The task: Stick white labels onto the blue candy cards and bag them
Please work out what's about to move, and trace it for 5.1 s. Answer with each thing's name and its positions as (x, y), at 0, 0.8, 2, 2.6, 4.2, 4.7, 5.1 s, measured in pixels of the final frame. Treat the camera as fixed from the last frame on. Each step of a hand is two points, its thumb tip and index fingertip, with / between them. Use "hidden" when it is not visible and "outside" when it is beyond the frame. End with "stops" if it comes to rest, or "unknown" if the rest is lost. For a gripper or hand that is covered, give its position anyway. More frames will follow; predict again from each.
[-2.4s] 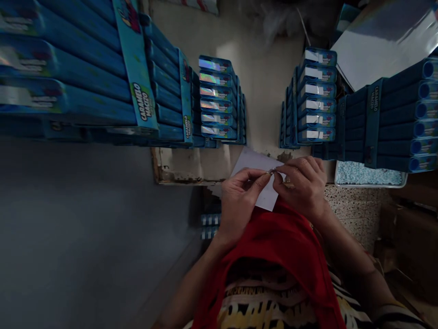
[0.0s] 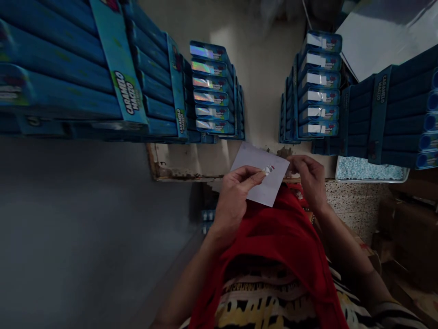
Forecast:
blue six-tube candy pack: (322, 85) (322, 85) (322, 85) (322, 85) (229, 76) (174, 56) (174, 56)
shiny white label strip: (268, 170) (298, 176) outside (435, 62) outside stops
left hand: (268, 171)/(263, 176) (295, 183)/(286, 158) (435, 111)/(404, 122) outside/(408, 66) (222, 42)/(208, 24) (250, 167)/(259, 163) (260, 161)/(264, 162)
right hand: (289, 161)/(285, 163) (315, 172)/(315, 181) outside (437, 65)/(428, 76) unknown

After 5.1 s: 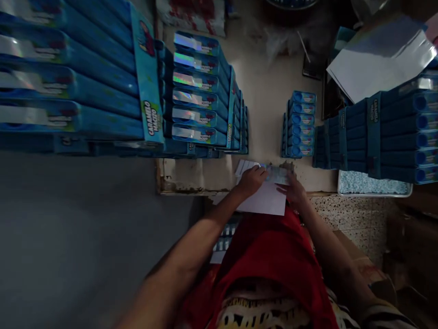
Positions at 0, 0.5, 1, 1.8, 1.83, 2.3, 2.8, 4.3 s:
white label backing sheet: (263, 188) (273, 195) (272, 197) (268, 188) stops
shiny white label strip: hidden hidden hidden (284, 160) (284, 158) (295, 120) (297, 100) (299, 96)
shiny white label strip: hidden hidden hidden hidden hidden (306, 140) (307, 118) (294, 110)
left hand: (263, 175)/(266, 177) (261, 178)/(258, 178) (260, 178)/(260, 173) (262, 141)/(279, 154) (266, 141)/(279, 153) (290, 113)/(285, 122) (291, 94)/(286, 99) (285, 110)/(282, 120)
right hand: (288, 169)/(284, 176) (296, 179)/(299, 175) (268, 177)/(264, 169) (294, 153)/(298, 158) (295, 152)/(299, 156) (303, 114)/(304, 123) (306, 97)/(306, 104) (304, 106)/(316, 109)

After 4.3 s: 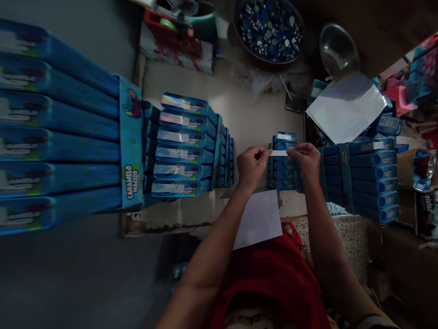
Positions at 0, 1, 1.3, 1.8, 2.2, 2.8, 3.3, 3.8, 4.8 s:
shiny white label strip: (279, 154) (282, 146) stops
shiny white label strip: hidden hidden hidden hidden hidden (268, 199) (279, 177) (280, 156) (283, 155)
shiny white label strip: hidden hidden hidden hidden hidden hidden (288, 187) (288, 168) (281, 174)
left hand: (271, 150)/(268, 157) (270, 154)/(264, 157) (257, 191)/(253, 190) (248, 202)/(248, 200) (248, 200)/(248, 204) (252, 189)/(263, 193) (273, 174)/(270, 178) (274, 153)/(271, 156) (277, 171)/(271, 176)
right hand: (288, 147)/(298, 147) (291, 141)/(301, 140) (302, 181)/(306, 181) (262, 205)/(256, 196) (261, 212)/(254, 203) (277, 202)/(278, 202) (287, 173)/(288, 176) (288, 153)/(290, 157) (286, 170)/(298, 164)

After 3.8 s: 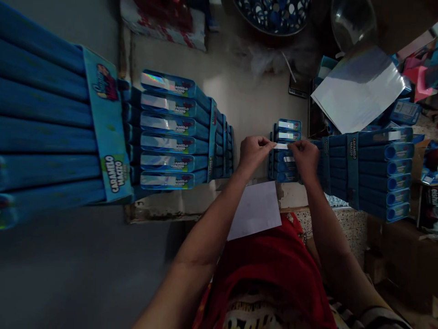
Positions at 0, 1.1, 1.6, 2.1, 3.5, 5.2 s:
shiny white label strip: (289, 159) (279, 170) (280, 157) (282, 156) stops
shiny white label strip: hidden hidden hidden hidden (266, 206) (281, 166)
left hand: (275, 144)/(272, 147) (277, 164)/(271, 168) (275, 153)/(272, 158) unknown
right hand: (290, 144)/(292, 148) (287, 162)/(300, 156) (289, 152)/(300, 147) (291, 152)/(303, 150) (267, 207)/(265, 206) (290, 162)/(301, 163)

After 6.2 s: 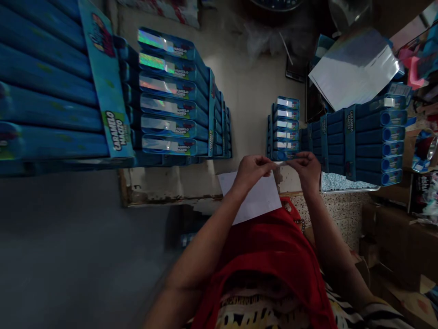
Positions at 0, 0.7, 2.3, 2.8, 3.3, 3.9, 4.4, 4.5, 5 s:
blue six-tube candy pack: (286, 129) (286, 129) (236, 118) (216, 113) (98, 65) stops
shiny white label strip: (283, 101) (283, 101) (203, 2) (182, 4) outside hidden hidden hidden hidden
shiny white label strip: (283, 113) (283, 113) (221, 54) (199, 49) outside hidden hidden hidden hidden
shiny white label strip: (282, 124) (282, 124) (231, 91) (204, 82) outside outside hidden hidden hidden
shiny white label strip: (281, 134) (281, 134) (239, 126) (212, 115) (70, 25) (70, 25) hidden hidden hidden
shiny white label strip: (281, 145) (281, 145) (237, 159) (209, 150) (79, 82) stops
shiny white label strip: (281, 163) (282, 157) (243, 188) (212, 182) (91, 130) stops
left hand: (278, 164)/(272, 165) (280, 156)/(272, 155) unknown

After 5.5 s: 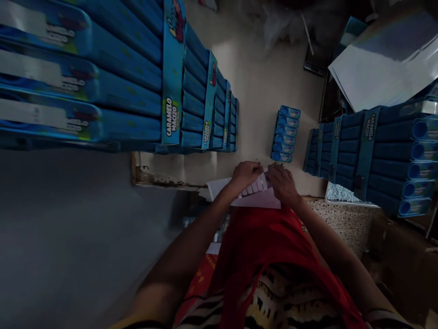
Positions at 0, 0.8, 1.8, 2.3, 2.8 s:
shiny white label strip: hidden (275, 168) (281, 118) (283, 113) (285, 115)
shiny white label strip: hidden hidden (287, 133) (288, 128) (298, 128)
left hand: (262, 170)/(263, 172) (258, 159)/(260, 157) (276, 114)/(275, 116) (276, 108)/(276, 110) (275, 112)/(269, 113)
right hand: (274, 180)/(266, 173) (278, 169)/(279, 170) (289, 115)/(290, 122) (290, 113)/(291, 118) (293, 111)/(301, 120)

